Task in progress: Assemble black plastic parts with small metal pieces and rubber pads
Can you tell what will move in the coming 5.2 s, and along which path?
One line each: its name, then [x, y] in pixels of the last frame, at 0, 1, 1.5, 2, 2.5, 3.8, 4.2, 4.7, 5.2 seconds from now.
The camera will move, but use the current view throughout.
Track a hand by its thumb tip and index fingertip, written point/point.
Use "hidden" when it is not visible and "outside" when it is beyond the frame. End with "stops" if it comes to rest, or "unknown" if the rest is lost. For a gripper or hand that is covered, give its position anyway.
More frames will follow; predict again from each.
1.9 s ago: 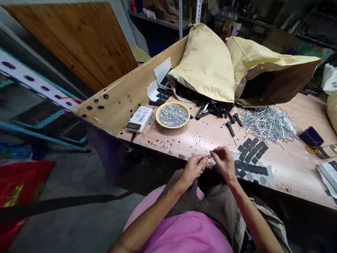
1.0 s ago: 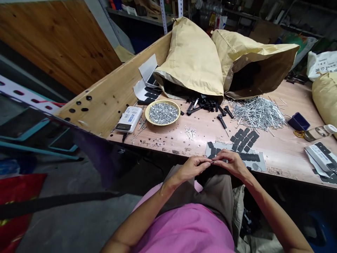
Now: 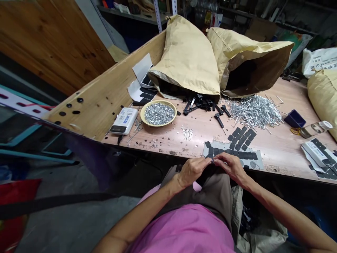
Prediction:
black plastic part with metal pin: [212, 162] [215, 160] [216, 159] [219, 159] [226, 156] [246, 142] [244, 142] [246, 145] [272, 198]
black plastic part with metal pin: [219, 121] [219, 121] [219, 121] [219, 121] [219, 121] [222, 126] [226, 128] [222, 133] [200, 136]
left hand: [209, 163]/[213, 164] [212, 163]/[216, 165] [215, 160]/[218, 162] [219, 161]/[221, 164] [230, 142]/[229, 141] [229, 126]/[230, 129] [229, 128]/[229, 130] [226, 133]/[225, 132] [206, 135]/[205, 132]
right hand: [215, 161]/[213, 162] [217, 156]/[217, 167] [216, 159]/[215, 160] [221, 158]/[218, 160] [229, 151]/[223, 151] [247, 138]/[244, 141] [242, 142]/[241, 146] [245, 144]/[242, 148] [268, 197]/[265, 196]

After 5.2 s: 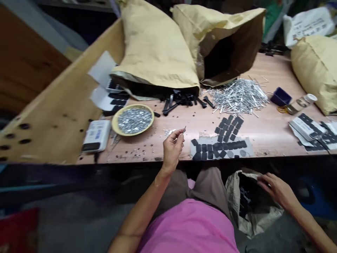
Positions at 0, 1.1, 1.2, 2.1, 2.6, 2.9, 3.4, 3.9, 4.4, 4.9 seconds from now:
black plastic part with metal pin: [177, 136] [152, 154] [153, 154] [168, 152] [175, 153] [179, 156] [183, 162] [186, 160] [193, 161] [195, 158]
left hand: [183, 134]/[184, 131] [156, 148]/[161, 143] [159, 148]/[163, 143] [172, 150]/[179, 146] [179, 152]/[184, 147] [183, 155]/[188, 149] [187, 163]/[192, 162] [186, 161]/[193, 158] [191, 164]/[198, 161] [194, 159]/[200, 157]
right hand: [257, 181]/[256, 180] [182, 144]/[181, 144] [182, 144]/[181, 146] [175, 144]/[179, 140] [184, 150]/[179, 148] [187, 151]/[181, 149] [188, 159]/[188, 159] [190, 158]/[189, 158] [194, 160]/[197, 161] [196, 156]/[195, 155]

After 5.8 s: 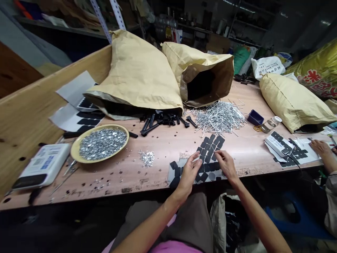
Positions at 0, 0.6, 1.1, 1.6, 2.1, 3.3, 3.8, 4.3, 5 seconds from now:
black plastic part with metal pin: [220, 156] [231, 148] [229, 153] [230, 159] [249, 190] hidden hidden hidden hidden
bunch of black plastic parts: hidden hidden hidden hidden hidden [183, 124] [176, 145] [173, 154] [168, 133]
left hand: [202, 161]/[199, 153] [172, 165]/[168, 159] [174, 165]/[169, 158] [174, 165]/[171, 157] [173, 168]/[169, 157] [163, 141]/[166, 140] [174, 137]/[176, 140] [172, 142]/[176, 143] [167, 140]/[167, 134]
right hand: [214, 154]/[212, 156] [220, 148]/[218, 152] [219, 149]/[218, 154] [219, 154]/[220, 159] [243, 195]/[242, 190] [181, 125]/[182, 128] [180, 140]/[179, 139] [175, 154]/[168, 149] [190, 121]/[190, 121]

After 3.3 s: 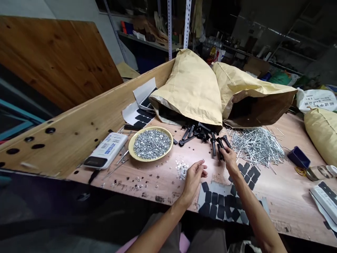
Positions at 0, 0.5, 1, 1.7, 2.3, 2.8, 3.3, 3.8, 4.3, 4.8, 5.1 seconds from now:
bunch of black plastic parts: [220, 145] [214, 170] [211, 179] [206, 153] [204, 152] [199, 153] [209, 165] [214, 171] [216, 172] [211, 165] [216, 169]
black plastic part: [226, 141] [226, 141] [226, 141] [227, 141] [212, 150] hidden hidden hidden hidden hidden hidden
thin metal pin: hidden hidden hidden hidden hidden hidden hidden hidden hidden [229, 151] [234, 157]
left hand: [205, 163]/[205, 160] [216, 161]/[214, 163] [214, 167]/[214, 167] [204, 159]/[205, 153] [213, 152]/[209, 149] [209, 152]/[208, 154] [221, 174]/[216, 171] [221, 177]/[218, 171] [222, 178]/[219, 172] [220, 173]/[216, 167] [219, 175]/[218, 170]
right hand: [219, 147]/[218, 149] [219, 166]/[216, 162] [212, 179]/[207, 172] [227, 144]/[226, 144] [207, 162]/[205, 161] [219, 140]/[219, 138] [238, 161]/[232, 163] [245, 160]/[249, 155] [237, 165]/[235, 160] [232, 150]/[229, 153] [241, 150]/[246, 141]

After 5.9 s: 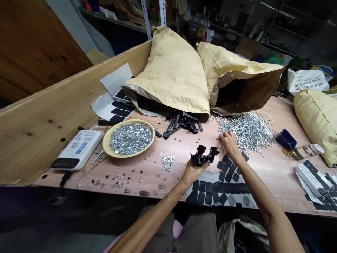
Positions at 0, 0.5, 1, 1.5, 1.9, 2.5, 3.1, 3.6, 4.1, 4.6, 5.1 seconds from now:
bunch of black plastic parts: [204, 156] [199, 155] [203, 157] [196, 148] [206, 153] [212, 157] [200, 148] [212, 153] [228, 187] [230, 197] [231, 177]
left hand: [211, 164]/[208, 159] [208, 162]/[206, 160] [213, 166]/[210, 161] [208, 153]/[207, 154] [211, 162]/[209, 157] [216, 168]/[215, 160] [209, 157]/[208, 154] [209, 163]/[210, 155] [224, 200]/[228, 197] [245, 228]/[234, 192] [223, 191]/[224, 168]
right hand: [222, 138]/[220, 141] [224, 136]/[228, 129] [228, 146]/[224, 142] [227, 140]/[226, 142] [232, 140]/[229, 140] [226, 156]/[218, 146] [227, 140]/[223, 141] [226, 146]/[219, 146] [219, 186]/[208, 160] [232, 226]/[219, 197] [229, 185]/[231, 169]

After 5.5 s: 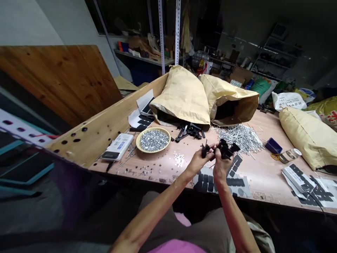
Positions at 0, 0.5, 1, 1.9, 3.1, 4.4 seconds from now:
bunch of black plastic parts: [227, 149] [220, 149] [211, 148] [206, 149] stops
black plastic part with metal pin: [205, 150] [193, 151] [189, 146] [184, 148] hidden hidden
left hand: [215, 155]/[216, 148] [199, 144]/[196, 155] [196, 145]/[193, 152] [194, 145]/[191, 156] [210, 172]/[208, 177] unknown
right hand: [217, 150]/[225, 147] [212, 146]/[220, 146] [207, 150]/[211, 146] [207, 153]/[207, 151] [194, 160]/[193, 149] [211, 160]/[215, 142]

